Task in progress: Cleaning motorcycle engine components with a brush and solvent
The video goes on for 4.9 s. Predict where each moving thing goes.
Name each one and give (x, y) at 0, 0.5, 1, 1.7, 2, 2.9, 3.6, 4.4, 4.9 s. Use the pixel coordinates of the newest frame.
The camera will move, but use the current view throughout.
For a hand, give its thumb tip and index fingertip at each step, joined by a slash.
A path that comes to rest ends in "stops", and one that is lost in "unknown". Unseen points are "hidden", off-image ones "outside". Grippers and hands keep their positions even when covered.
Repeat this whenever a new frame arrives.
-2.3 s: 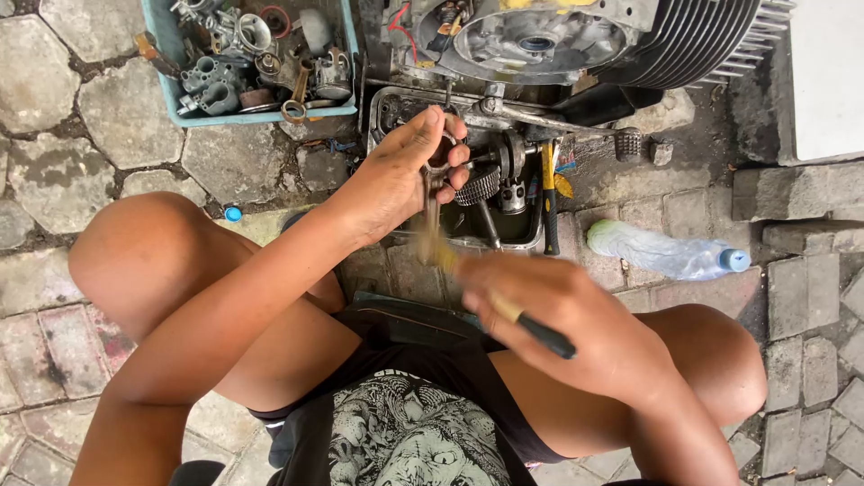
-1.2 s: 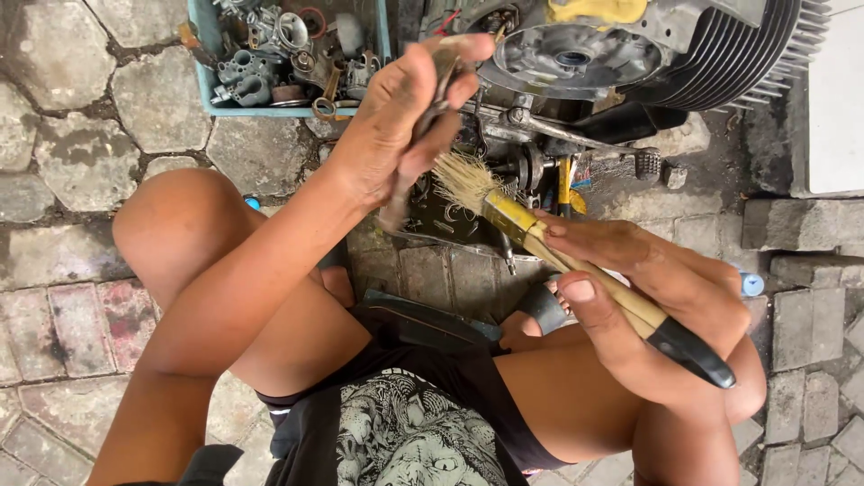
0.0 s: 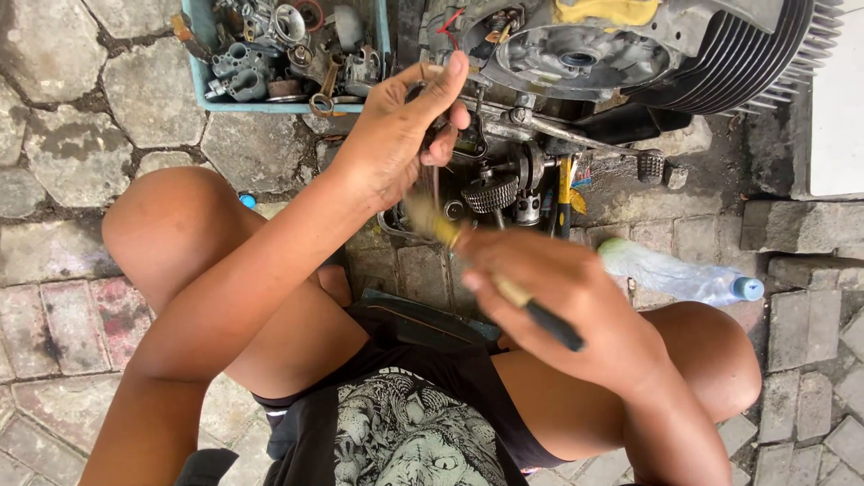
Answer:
paintbrush with wooden handle and black tip: (491, 274) (492, 248) (515, 246) (561, 264) (596, 240) (609, 234) (515, 268) (519, 282) (519, 283)
grey steel connecting rod: (432, 162) (434, 168) (432, 168) (436, 184) (473, 160) hidden (459, 176) (436, 147) (407, 145)
left hand: (460, 69)/(459, 92) (461, 82)/(487, 93) (462, 80)/(496, 85) (470, 116)/(494, 156) (444, 108)/(493, 148) (460, 230)/(500, 96) (436, 107)/(486, 111) (428, 78)/(449, 66) (374, 50)/(408, 79)
right hand: (467, 290)/(472, 285) (479, 256)/(469, 225) (497, 248)/(490, 216) (547, 273)/(544, 253) (571, 226)/(567, 214) (604, 234)/(602, 240) (499, 279)/(491, 258) (499, 290)/(495, 284) (497, 291)/(488, 276)

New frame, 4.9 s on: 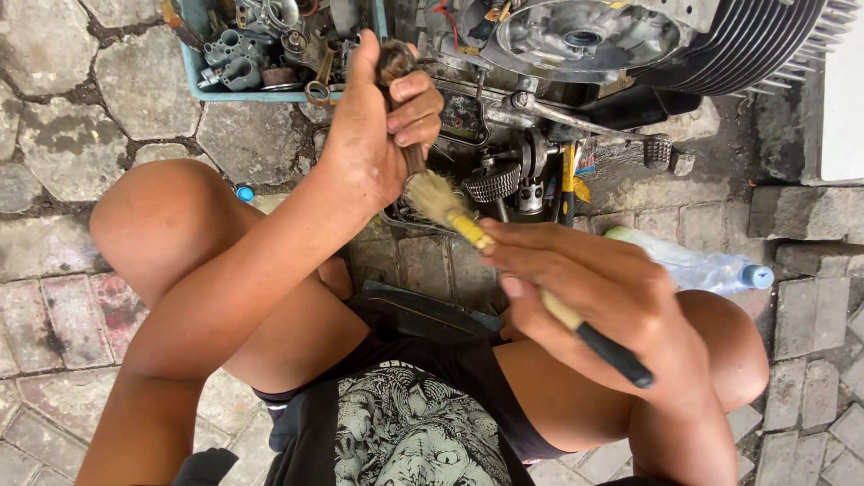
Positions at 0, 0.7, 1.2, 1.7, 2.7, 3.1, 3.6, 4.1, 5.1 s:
paintbrush with wooden handle and black tip: (524, 277) (516, 276) (560, 248) (595, 267) (542, 281) (542, 274) (529, 263) (467, 281) (421, 251)
grey steel connecting rod: (406, 132) (455, 148) (451, 168) (462, 155) (459, 179) (493, 143) (493, 159) (431, 121) hidden
left hand: (372, 32)/(407, 63) (463, 55)/(489, 128) (478, 97)/(509, 99) (461, 109)/(479, 144) (451, 92)/(490, 160) (482, 102)/(495, 145) (487, 100)/(510, 164) outside/(476, 90) unknown
right hand: (501, 286)/(491, 270) (493, 296)/(490, 277) (535, 250)/(537, 240) (578, 261)/(574, 250) (526, 291)/(518, 261) (517, 276)/(515, 250) (507, 258)/(513, 231) (457, 277)/(450, 262) (407, 254)/(390, 247)

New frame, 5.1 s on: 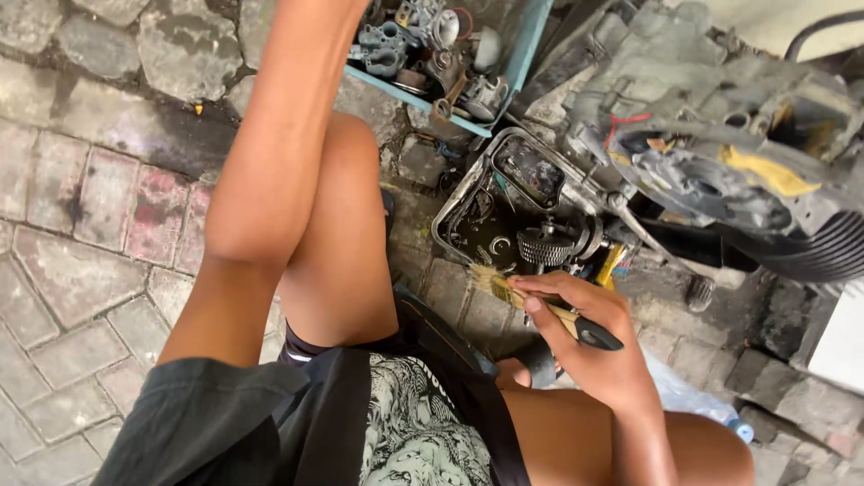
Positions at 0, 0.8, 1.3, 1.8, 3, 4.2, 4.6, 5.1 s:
paintbrush with wooden handle and black tip: (543, 306) (469, 138) (441, 143) (461, 142) (718, 380) (667, 373) (635, 377) (621, 376)
rusty brown connecting rod: (454, 92) (454, 92) (454, 92) (481, 101) (629, 209) (660, 245) stops
right hand: (529, 303)/(514, 290) (466, 113)/(447, 121) (428, 129)/(436, 116) (460, 105)/(458, 106) (716, 381)/(708, 364) (644, 383)/(667, 370) (616, 396)/(629, 373) (604, 395)/(611, 376)

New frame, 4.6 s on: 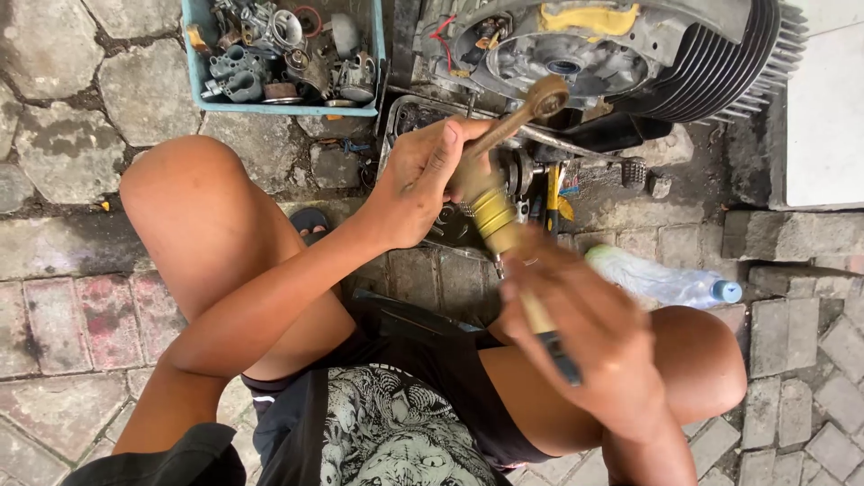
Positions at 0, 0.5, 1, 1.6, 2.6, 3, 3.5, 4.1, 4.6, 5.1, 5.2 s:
paintbrush with wooden handle and black tip: (516, 270) (507, 275) (500, 285) (514, 282) (517, 271) (517, 265) (515, 262) (484, 276) (491, 266) (530, 265) (508, 291)
rusty brown connecting rod: (499, 132) (503, 134) (501, 135) (505, 133) (481, 112) (474, 97) (423, 90) (416, 100) (427, 100) (456, 132) (458, 145)
left hand: (455, 133)/(507, 133) (455, 137)/(503, 133) (454, 141)/(506, 128) (449, 139)/(524, 129) (443, 135)/(496, 121) (450, 133)/(485, 100) (412, 103)/(450, 83) (437, 97)/(468, 121) (451, 105)/(492, 128) (450, 109)/(461, 152) (457, 115)/(460, 180)
right hand: (506, 298)/(508, 269) (499, 302)/(494, 280) (490, 309)/(487, 289) (503, 315)/(500, 291) (510, 296)/(504, 270) (510, 292)/(506, 260) (508, 286)/(507, 261) (480, 305)/(486, 292) (486, 301)/(493, 282) (518, 291)/(525, 285) (501, 317)/(498, 298)

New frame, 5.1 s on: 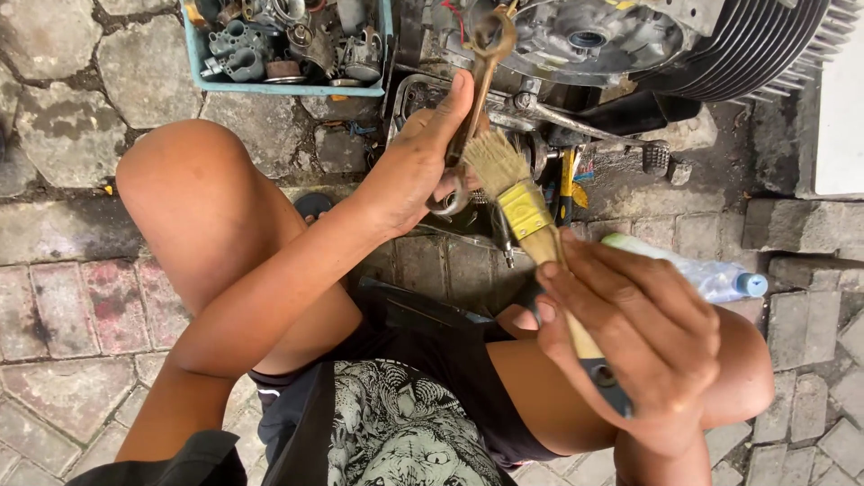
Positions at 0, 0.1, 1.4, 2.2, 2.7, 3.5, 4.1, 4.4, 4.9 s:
paintbrush with wooden handle and black tip: (551, 263) (527, 291) (536, 300) (570, 274) (594, 252) (604, 263) (605, 271) (576, 273) (539, 270)
rusty brown connecting rod: (473, 115) (476, 129) (483, 158) (481, 140) (503, 147) (502, 139) (495, 159) (494, 153) (477, 175)
left hand: (465, 89)/(475, 137) (473, 97)/(474, 169) (496, 131)/(455, 189) (492, 129)/(484, 182) (492, 146)/(500, 185) (500, 143)/(465, 173) (507, 166)/(498, 183) (494, 136)/(515, 158) (488, 120)/(486, 145)
right hand: (538, 291)/(546, 285) (519, 319)/(515, 299) (530, 335)/(527, 327) (563, 302)/(560, 285) (589, 284)/(586, 272) (601, 287)/(601, 279) (615, 296)/(610, 280) (576, 296)/(586, 286) (529, 299)/(520, 270)

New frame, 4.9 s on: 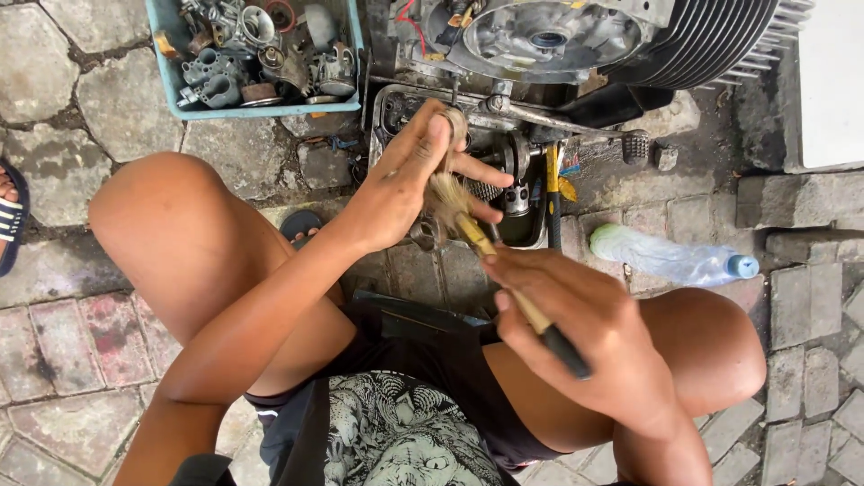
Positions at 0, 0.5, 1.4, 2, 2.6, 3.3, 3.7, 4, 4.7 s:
paintbrush with wooden handle and black tip: (506, 274) (526, 270) (485, 343) (520, 279) (510, 313) (514, 273) (574, 265) (592, 237) (545, 259)
rusty brown connecting rod: (440, 182) (449, 182) (433, 189) (430, 181) (430, 170) (438, 197) (442, 203) (433, 174) (436, 171)
left hand: (442, 128)/(449, 151) (442, 125)/(465, 156) (443, 132)/(464, 171) (425, 113)/(454, 155) (425, 103)/(455, 138) (465, 130)/(488, 137) (465, 166)/(481, 189) (443, 127)/(442, 179) (446, 122)/(452, 165)
right hand: (498, 304)/(488, 275) (519, 293)/(518, 302) (486, 369)/(457, 336) (512, 343)/(502, 325) (505, 333)/(493, 312) (505, 297)/(500, 267) (583, 285)/(571, 267) (611, 276)/(602, 250) (553, 282)/(542, 260)

